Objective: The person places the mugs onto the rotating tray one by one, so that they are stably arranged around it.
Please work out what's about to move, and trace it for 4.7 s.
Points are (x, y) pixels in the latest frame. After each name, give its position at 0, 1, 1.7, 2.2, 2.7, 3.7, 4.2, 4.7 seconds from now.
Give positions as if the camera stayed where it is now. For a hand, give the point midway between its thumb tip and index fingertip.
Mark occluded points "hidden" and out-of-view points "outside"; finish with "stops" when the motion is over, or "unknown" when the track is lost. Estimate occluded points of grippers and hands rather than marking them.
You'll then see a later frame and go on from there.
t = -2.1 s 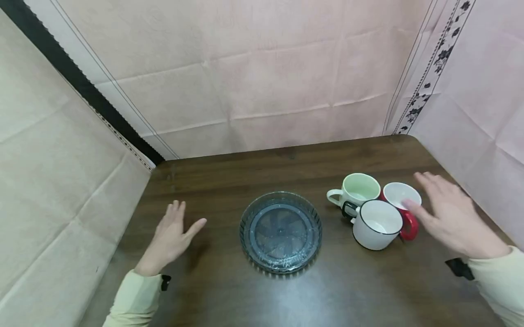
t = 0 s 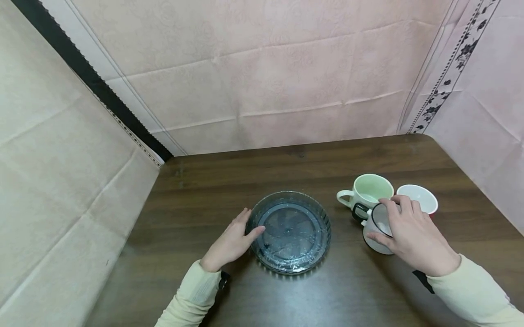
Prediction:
white mug with black rim: (383, 227) (383, 227) (389, 226) (391, 227) (391, 228) (388, 236) (390, 240) (392, 236)
right hand: (374, 220) (362, 218) (352, 209) (348, 221) (353, 241) (370, 257) (398, 258) (414, 263)

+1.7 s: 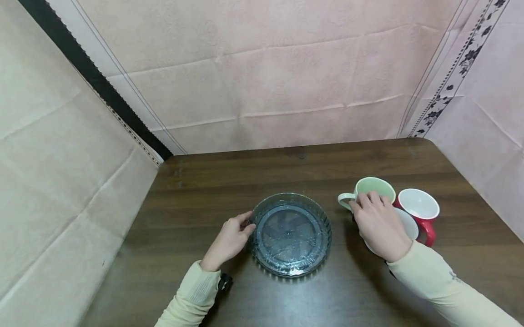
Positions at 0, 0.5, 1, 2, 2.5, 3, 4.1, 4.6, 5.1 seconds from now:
white mug with black rim: (391, 231) (392, 231) (393, 232) (391, 241) (392, 244) (393, 240) (365, 215) (315, 201) (295, 202)
right hand: (353, 213) (349, 224) (354, 244) (371, 261) (400, 263) (415, 268) (387, 241) (334, 224) (306, 224)

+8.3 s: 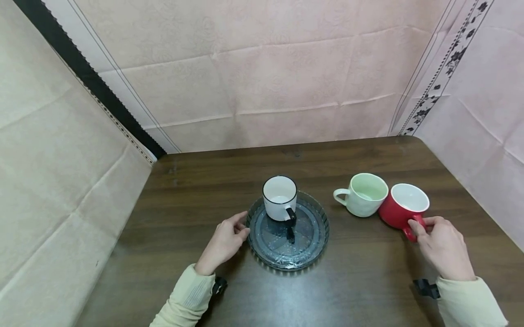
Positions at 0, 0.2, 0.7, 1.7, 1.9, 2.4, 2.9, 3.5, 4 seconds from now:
red mug: (404, 207) (405, 207) (408, 213) (380, 216) (361, 214) (330, 207) (318, 207) (311, 208) (307, 212)
right hand: (414, 223) (416, 223) (426, 231) (400, 238) (380, 233) (348, 222) (336, 221) (325, 224) (317, 230)

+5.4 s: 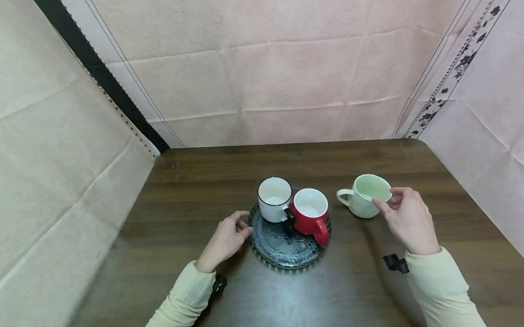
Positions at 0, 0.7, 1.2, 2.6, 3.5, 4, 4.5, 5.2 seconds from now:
pale green mug: (368, 195) (368, 195) (372, 195) (374, 208) (378, 210) (377, 210) (384, 213) (347, 227)
right hand: (381, 195) (353, 192) (335, 193) (378, 233) (396, 222) (397, 221) (409, 222) (373, 233)

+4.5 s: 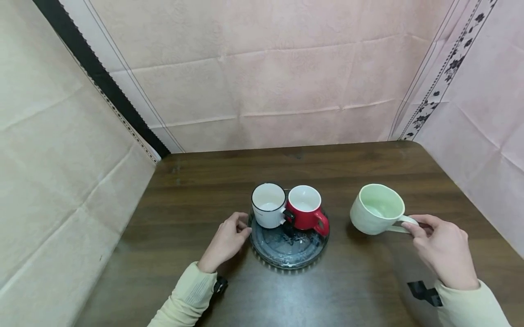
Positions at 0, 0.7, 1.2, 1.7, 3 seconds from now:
pale green mug: (377, 209) (341, 220) (305, 228) (292, 235) (289, 237)
right hand: (403, 219) (369, 229) (331, 233) (316, 238) (317, 247)

